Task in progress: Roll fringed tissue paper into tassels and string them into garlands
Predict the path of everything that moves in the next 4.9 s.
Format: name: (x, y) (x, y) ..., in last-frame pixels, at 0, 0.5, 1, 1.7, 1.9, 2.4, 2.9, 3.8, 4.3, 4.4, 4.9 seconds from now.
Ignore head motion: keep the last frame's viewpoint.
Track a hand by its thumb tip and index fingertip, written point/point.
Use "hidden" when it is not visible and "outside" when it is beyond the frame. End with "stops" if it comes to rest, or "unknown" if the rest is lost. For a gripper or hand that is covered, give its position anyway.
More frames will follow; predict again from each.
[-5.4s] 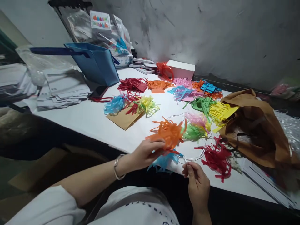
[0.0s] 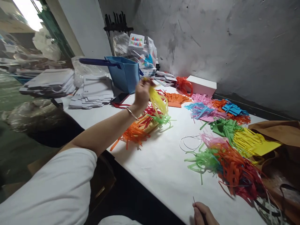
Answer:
yellow tissue tassel: (158, 101) (143, 122) (154, 140) (186, 199) (182, 188) (176, 182) (178, 178) (182, 176) (186, 177) (186, 176) (191, 179)
light green tissue tassel: (162, 121) (162, 121) (181, 162) (183, 203) (181, 204) (180, 202) (181, 200) (181, 200) (185, 193) (185, 192) (186, 190)
red tissue tassel: (150, 111) (150, 111) (185, 136) (187, 163) (187, 163) (186, 163) (186, 162) (187, 163) stops
needle with white string: hidden hidden hidden hidden (206, 208) (202, 205) (202, 203) (200, 204) (201, 210) stops
left hand: (158, 86)/(161, 91) (155, 114)/(148, 117) (183, 179)/(178, 178) (197, 187)/(190, 190) (199, 198)/(193, 195) (194, 198)/(193, 194) (195, 196)/(193, 193) (195, 194)/(193, 194) (197, 207)/(199, 207) (196, 208)/(199, 209) (199, 209)/(200, 209)

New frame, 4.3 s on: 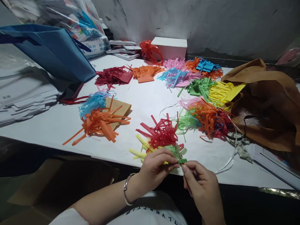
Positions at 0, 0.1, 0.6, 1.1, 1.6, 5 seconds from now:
yellow tissue tassel: (142, 149) (143, 148) (146, 149) (146, 150) (142, 154) (166, 113)
light green tissue tassel: (174, 155) (174, 154) (175, 153) (172, 152) (176, 160) (170, 98)
red tissue tassel: (163, 132) (163, 132) (163, 132) (164, 132) (162, 134) (147, 104)
needle with white string: (181, 164) (181, 163) (182, 163) (180, 165) hidden (182, 151)
left hand: (176, 164)/(177, 164) (176, 165)/(177, 165) (177, 165)/(177, 165) (176, 170)/(180, 170) (178, 171)/(186, 145) (164, 142)/(165, 144)
right hand: (181, 166)/(179, 171) (182, 164)/(180, 165) (180, 164)/(179, 161) (180, 165)/(178, 165) (186, 162)/(182, 163) (181, 158)/(177, 156)

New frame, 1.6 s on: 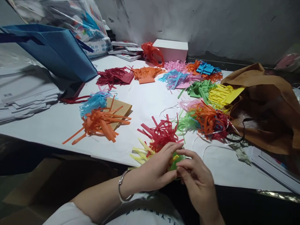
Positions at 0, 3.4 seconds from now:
yellow tissue tassel: (142, 154) (167, 114)
light green tissue tassel: (176, 161) (171, 100)
red tissue tassel: (162, 134) (148, 105)
left hand: (178, 172)/(186, 146) (165, 142)/(166, 145)
right hand: (186, 163)/(182, 164) (181, 159)/(177, 157)

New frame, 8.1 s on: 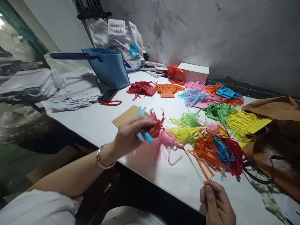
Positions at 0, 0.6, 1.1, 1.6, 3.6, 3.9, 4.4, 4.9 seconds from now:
light blue tissue tassel: (145, 130) (163, 163) (163, 165) (164, 177) (175, 166) (178, 171) (178, 174) (179, 175)
orange tissue tassel: (151, 131) (158, 203) (158, 204) (163, 193) (160, 182) (161, 186) (163, 190) (161, 193)
red tissue tassel: (156, 124) (180, 193) (181, 194) (180, 185) (198, 169) stops
needle with white string: (210, 179) (190, 174) (189, 176) (192, 177) hidden (188, 172) (190, 178) (189, 177)
left hand: (153, 130)/(157, 124) (174, 177)/(176, 169) (176, 179)/(178, 174) (178, 181)/(183, 174) (183, 160)/(179, 160) (185, 165)/(182, 165) (185, 164)/(182, 168) (185, 166)/(181, 172)
right hand: (207, 185)/(203, 184) (192, 185)/(186, 181) (192, 187)/(185, 185) (196, 187)/(190, 187) (199, 183)/(196, 177) (191, 180)/(186, 174) (193, 185)/(189, 179) (192, 186)/(189, 178)

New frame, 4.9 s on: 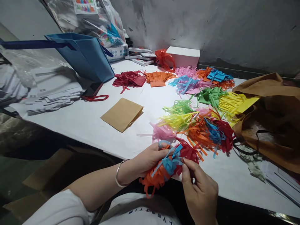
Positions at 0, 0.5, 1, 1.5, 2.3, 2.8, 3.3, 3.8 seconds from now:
light blue tissue tassel: (172, 159) (172, 162) (171, 167) (170, 167) (175, 152) (173, 156) stops
orange tissue tassel: (155, 178) (156, 177) (150, 179) (152, 176) (166, 164) (156, 177) (159, 175) (160, 174)
left hand: (177, 150)/(174, 156) (177, 157)/(169, 161) (178, 162)/(169, 164) (172, 163)/(168, 166) (172, 166)/(183, 147) (170, 153)/(168, 150) (170, 155)/(168, 152) (170, 155)/(169, 153)
right hand: (184, 167)/(181, 161) (182, 164)/(179, 155) (178, 167)/(175, 165) (181, 164)/(176, 159) (180, 161)/(175, 160) (178, 164)/(175, 162) (178, 167)/(175, 166) (179, 163)/(174, 165)

